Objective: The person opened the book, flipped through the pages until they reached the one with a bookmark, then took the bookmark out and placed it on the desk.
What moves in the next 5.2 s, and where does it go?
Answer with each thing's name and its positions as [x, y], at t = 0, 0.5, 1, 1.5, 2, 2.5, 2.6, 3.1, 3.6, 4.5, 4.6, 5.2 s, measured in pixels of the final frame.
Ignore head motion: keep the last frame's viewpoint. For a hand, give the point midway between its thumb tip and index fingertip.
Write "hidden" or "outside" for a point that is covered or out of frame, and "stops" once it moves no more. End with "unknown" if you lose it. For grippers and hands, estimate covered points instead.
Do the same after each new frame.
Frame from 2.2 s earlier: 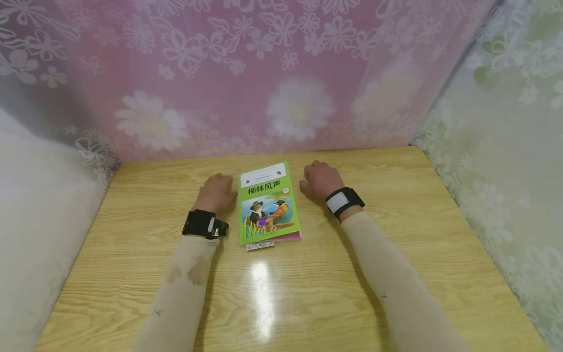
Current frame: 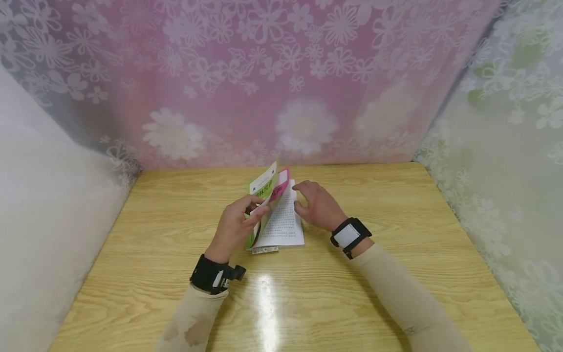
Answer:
green-covered children's book: [275, 211] [275, 211] [275, 211] [275, 210] [272, 210] [252, 209] stops
left hand: [272, 208] [284, 214] [289, 219] [296, 225] [262, 197] [223, 211] [224, 217] [242, 222] [271, 211] [296, 229] [296, 230] [273, 197]
right hand: [298, 195] [295, 209] [302, 203] [303, 204] [300, 207] [300, 207] [299, 207] [300, 208] [301, 209] [304, 207] stops

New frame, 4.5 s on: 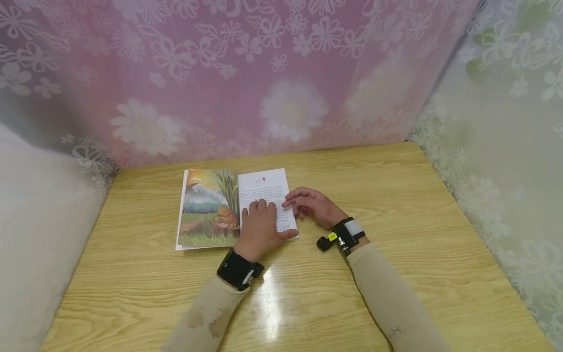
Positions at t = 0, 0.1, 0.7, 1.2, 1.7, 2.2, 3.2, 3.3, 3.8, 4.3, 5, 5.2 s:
left hand: [288, 223] [288, 225] [261, 192] [229, 199] [226, 218] [245, 209] [289, 227] [291, 227] [280, 211] [243, 191] [242, 221] [242, 223]
right hand: [295, 199] [296, 199] [298, 199] [298, 199] [297, 198] [297, 199] [298, 198] [299, 198] [310, 202] stops

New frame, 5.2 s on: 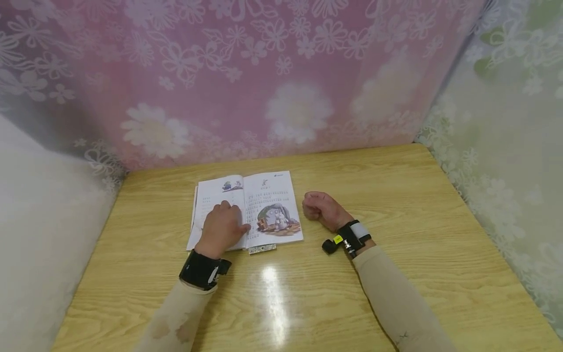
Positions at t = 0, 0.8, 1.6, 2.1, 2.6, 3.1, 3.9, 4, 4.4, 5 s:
left hand: [247, 225] [250, 217] [292, 222] [292, 222] [291, 221] [283, 212] [239, 215] [237, 223] [250, 215] [251, 216]

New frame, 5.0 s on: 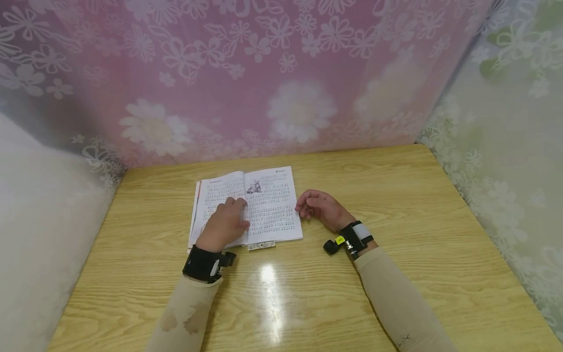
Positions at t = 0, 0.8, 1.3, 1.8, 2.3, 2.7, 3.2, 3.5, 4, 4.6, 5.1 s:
left hand: [253, 215] [297, 227] [291, 223] [292, 224] [277, 204] [276, 199] [251, 203] [240, 207] [249, 205] stops
right hand: [306, 202] [306, 203] [306, 203] [306, 203] [306, 203] [307, 203] [306, 202] [304, 201] [304, 201] [300, 204] [260, 238]

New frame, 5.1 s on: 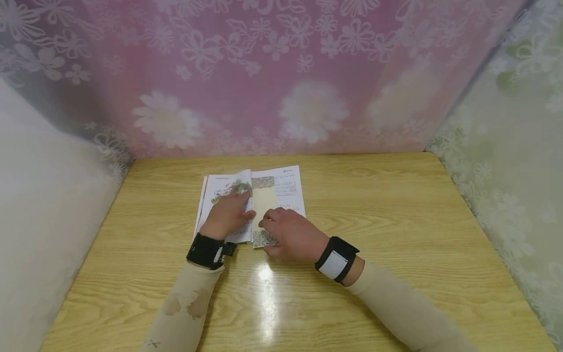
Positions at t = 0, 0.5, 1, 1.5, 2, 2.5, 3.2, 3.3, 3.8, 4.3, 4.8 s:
cream bookmark with patterned ends: [265, 206] [264, 208] [268, 224] [284, 265] [342, 183] [321, 198] stops
left hand: [256, 201] [255, 200] [256, 201] [256, 201] [257, 202] [257, 201] [256, 201] [256, 201] [256, 201] [220, 207] [209, 232]
right hand: [267, 237] [264, 242] [273, 263] [306, 291] [357, 193] [322, 221] [319, 224] [310, 219] [290, 229] stops

